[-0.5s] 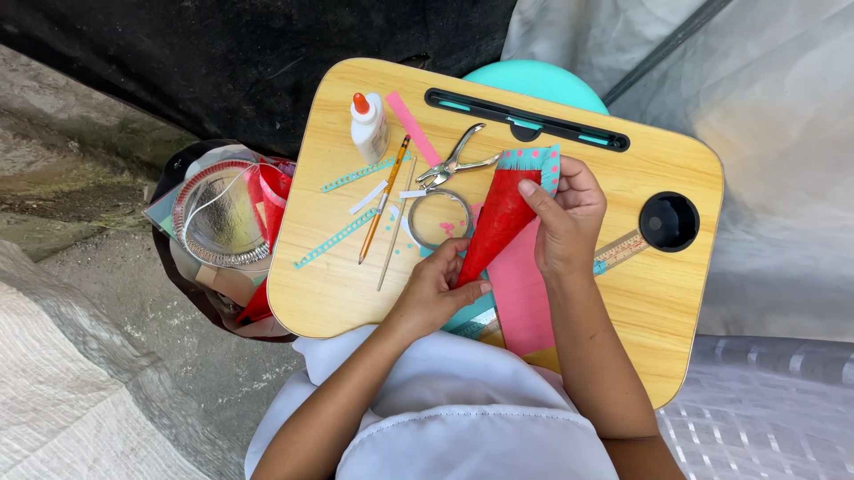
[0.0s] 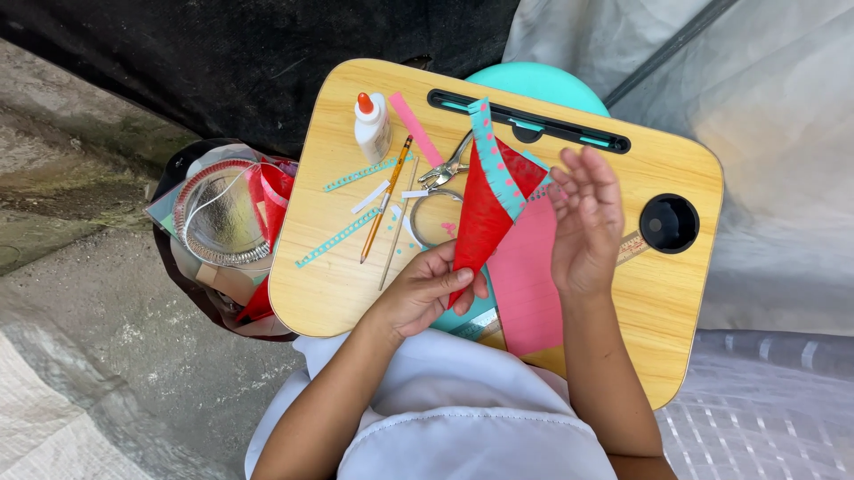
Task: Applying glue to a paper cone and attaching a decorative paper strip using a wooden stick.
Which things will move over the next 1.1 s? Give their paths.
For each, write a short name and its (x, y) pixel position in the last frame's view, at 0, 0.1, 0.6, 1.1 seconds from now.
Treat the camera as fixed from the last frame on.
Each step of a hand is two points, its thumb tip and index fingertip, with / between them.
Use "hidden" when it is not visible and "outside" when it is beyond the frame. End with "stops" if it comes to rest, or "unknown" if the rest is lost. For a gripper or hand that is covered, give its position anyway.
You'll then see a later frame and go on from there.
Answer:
red paper cone with teal trim: (490, 203) (490, 200) (495, 190) (503, 189)
left hand: (473, 273)/(486, 254) (471, 272)/(488, 258) (475, 272)/(488, 258) (485, 286)/(493, 273)
right hand: (586, 198)/(583, 153) (551, 218)/(548, 179) (480, 240)/(489, 200) (462, 247)/(483, 213)

